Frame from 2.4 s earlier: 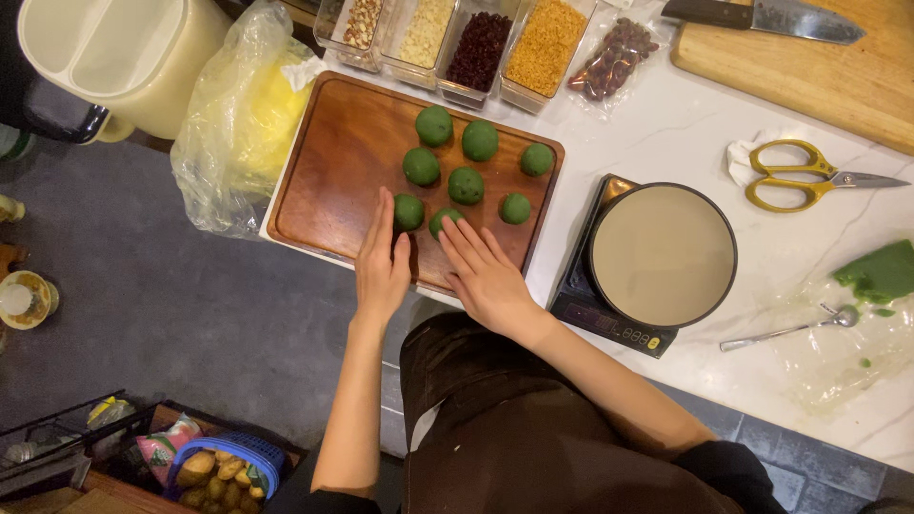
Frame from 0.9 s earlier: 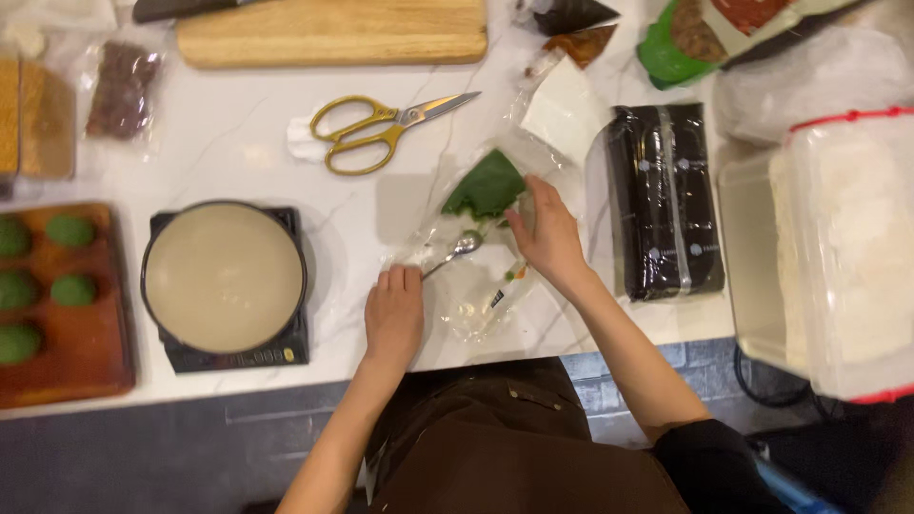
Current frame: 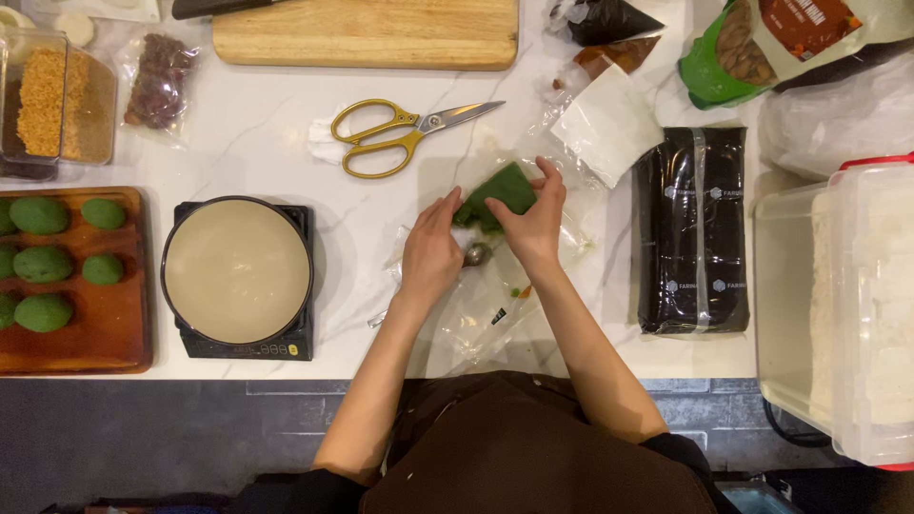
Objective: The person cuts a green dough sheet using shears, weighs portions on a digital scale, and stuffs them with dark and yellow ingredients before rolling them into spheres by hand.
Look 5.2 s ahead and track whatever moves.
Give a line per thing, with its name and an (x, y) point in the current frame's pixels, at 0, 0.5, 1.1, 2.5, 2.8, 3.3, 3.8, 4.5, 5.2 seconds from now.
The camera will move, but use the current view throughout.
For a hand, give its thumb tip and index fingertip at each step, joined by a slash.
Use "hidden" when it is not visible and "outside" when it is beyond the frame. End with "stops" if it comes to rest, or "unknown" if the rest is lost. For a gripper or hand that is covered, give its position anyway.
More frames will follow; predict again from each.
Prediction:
metal spoon: (468, 258) (468, 258) (468, 258) (479, 242) (454, 258) (488, 241) (471, 249) (239, 319) (407, 273)
green dough slab: (500, 196) (540, 207) (235, 278) (246, 262) stops
left hand: (444, 235)/(455, 191) (439, 231)/(457, 190) (217, 280)/(208, 257) (430, 296)/(427, 282) (419, 317)/(418, 293) (449, 295)/(455, 268) (433, 313)/(442, 280) (182, 403)/(180, 386) (334, 330)/(335, 315)
right hand: (487, 205)/(542, 158) (552, 216)/(588, 167) (338, 258)/(341, 204) (519, 244)/(515, 217) (522, 245)/(518, 219) (529, 241)/(543, 189) (522, 248)/(529, 187) (530, 267)/(521, 255) (522, 284)/(517, 273)

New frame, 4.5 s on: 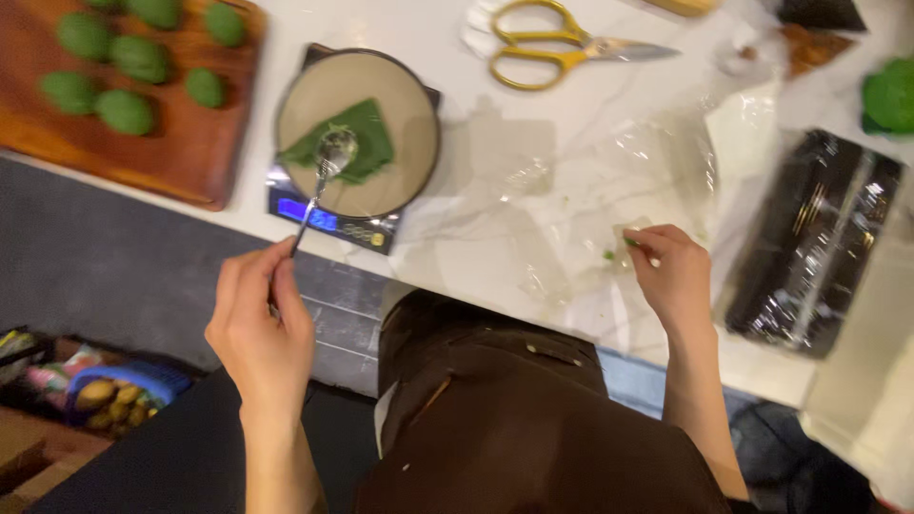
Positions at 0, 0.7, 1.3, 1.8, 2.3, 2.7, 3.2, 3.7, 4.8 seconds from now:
metal spoon: (314, 200) (486, 210) (341, 181) (366, 179) (380, 187) (374, 199) (369, 205) (357, 217) (342, 188)
left hand: (283, 260)/(287, 242) (444, 239)/(451, 225) (273, 212)/(278, 201) (278, 212)/(283, 197) (285, 220)/(287, 209) (273, 229)/(279, 216) (260, 230)/(269, 218) (243, 254)/(250, 240) (236, 244)/(233, 225)
right hand: (635, 246)/(631, 230) (618, 260)/(617, 248) (363, 157)/(355, 140) (346, 153)/(345, 151) (358, 134)/(357, 146) (352, 141)/(359, 155) (351, 150)/(353, 148) (347, 117)/(351, 132) (378, 130)/(331, 99)

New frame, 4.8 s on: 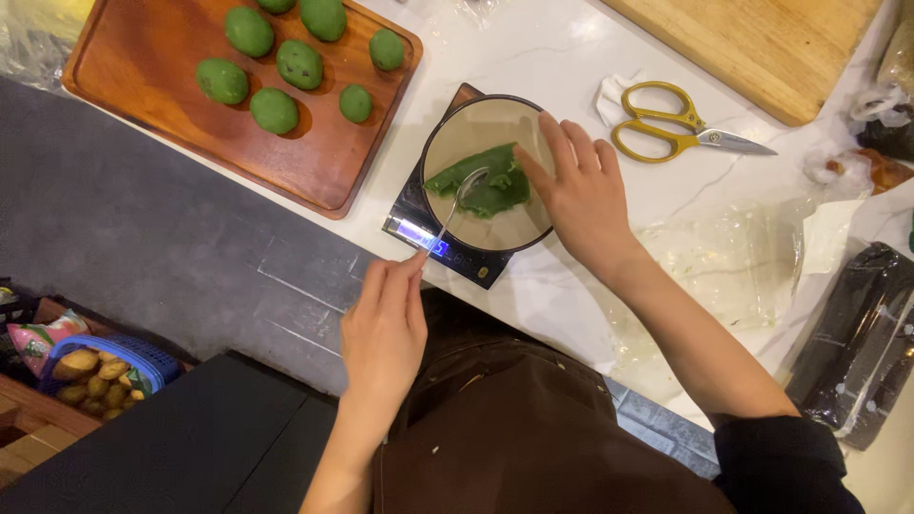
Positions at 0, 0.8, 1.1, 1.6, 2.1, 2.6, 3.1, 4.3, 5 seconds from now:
metal spoon: (448, 217) (465, 210) (462, 209) (461, 209) (453, 206) (450, 205) (422, 186) (677, 301) (433, 180)
left hand: (418, 273)/(423, 255) (433, 258)/(444, 226) (426, 259)/(435, 230) (419, 252)/(436, 223) (423, 246)/(431, 227) (420, 249)/(429, 229) (401, 245)/(407, 224) (638, 324)/(652, 308) (373, 195)/(403, 175)
right hand: (547, 181)/(517, 146) (566, 192)/(524, 144) (535, 189)/(532, 131) (525, 195)/(536, 121) (516, 211)/(512, 178) (517, 206)/(527, 164) (659, 247)/(687, 211) (733, 298)/(786, 272) (570, 249)/(594, 202)

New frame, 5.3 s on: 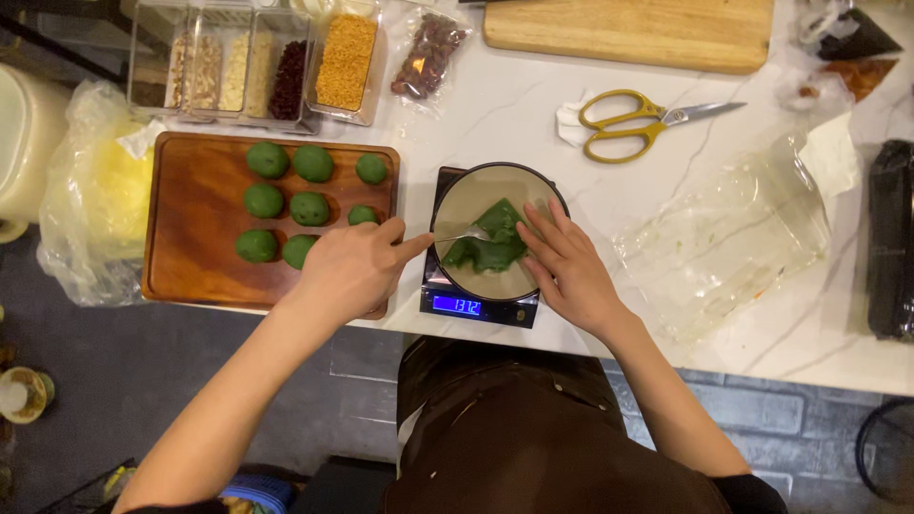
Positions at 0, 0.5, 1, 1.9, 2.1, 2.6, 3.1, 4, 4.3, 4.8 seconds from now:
metal spoon: (443, 238) (446, 223) (447, 223) (458, 240) (452, 237) (457, 246) (461, 250) (425, 213) (501, 210) (505, 211)
left hand: (392, 263)/(428, 237) (387, 254)/(429, 223) (415, 249)/(418, 241) (416, 270)/(431, 254) (410, 264)/(433, 241) (413, 277)/(441, 244) (428, 273)/(439, 257) (451, 245)/(414, 229) (509, 274)/(471, 236) (505, 268)/(473, 238)
right hand: (527, 266)/(516, 229) (516, 264)/(504, 228) (504, 267)/(497, 235) (507, 266)/(498, 232) (506, 262)/(497, 232) (510, 256)/(492, 228) (515, 261)/(495, 232) (511, 260)/(503, 213) (511, 269)/(496, 191) (507, 259)/(473, 208)

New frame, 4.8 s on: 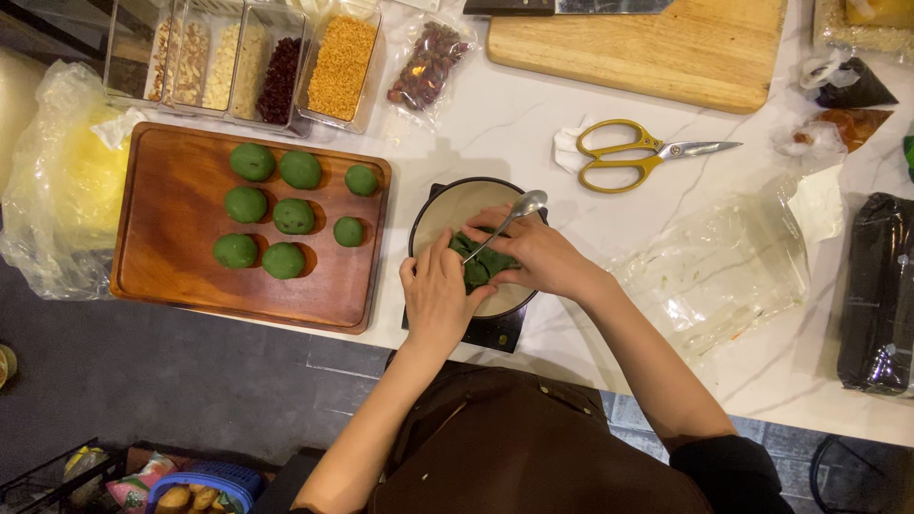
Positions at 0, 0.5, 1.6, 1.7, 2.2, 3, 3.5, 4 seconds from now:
metal spoon: (494, 234) (502, 237) (363, 185) (362, 183) (387, 177) (469, 171) (473, 180) (510, 189)
green dough slab: (483, 257) (482, 258) (486, 242) (484, 240) (485, 236) (485, 236) (485, 236) (492, 240)
triangular green dough piece: hidden hidden (408, 269) (407, 270) (426, 267) (502, 267) (693, 277) (700, 285)
left hand: (491, 291)/(459, 262) (485, 289)/(458, 268) (421, 272)/(369, 270) (423, 272)/(372, 268) (440, 272)/(389, 260) (490, 266)/(445, 258) (482, 267)/(452, 221) (502, 277)/(471, 205)
right hand: (493, 283)/(461, 232) (493, 283)/(460, 230) (492, 288)/(463, 243) (489, 297)/(463, 259) (518, 286)/(515, 249) (528, 285)/(523, 247) (731, 291)/(731, 267) (573, 274)/(584, 237)

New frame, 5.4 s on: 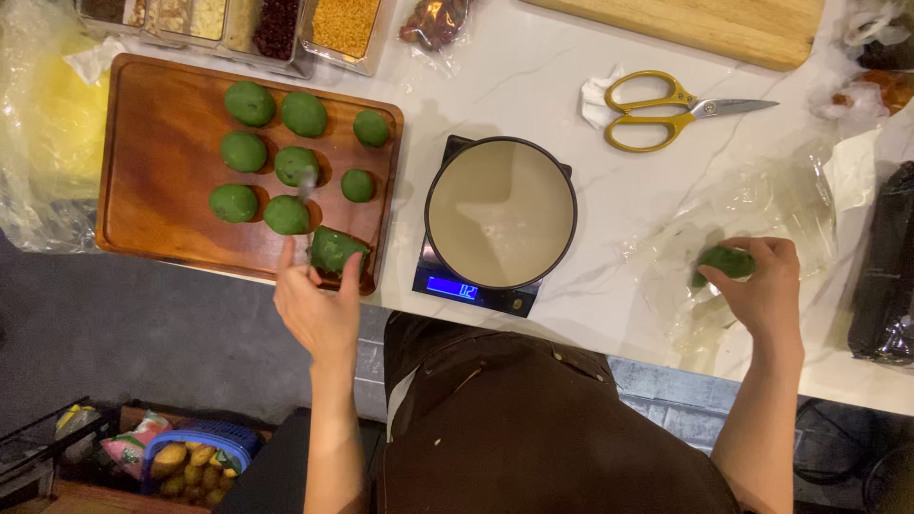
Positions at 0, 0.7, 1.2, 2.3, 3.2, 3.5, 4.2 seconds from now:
metal spoon: (304, 221) (316, 225) (334, 227) (306, 218) (302, 251) stops
triangular green dough piece: (724, 263) (687, 229) (507, 212) stops
left hand: (360, 257)/(318, 278) (375, 262)/(342, 268) (389, 262)/(356, 279) (352, 271)/(319, 285) (325, 286)/(318, 297) (329, 291)/(322, 287) (332, 294)/(324, 278)
right hand: (701, 272)/(725, 243) (674, 234)/(699, 210) (540, 200)/(544, 168) (538, 239)/(540, 204) (342, 282)/(330, 238) (343, 277)/(329, 237) (341, 279)/(328, 260)

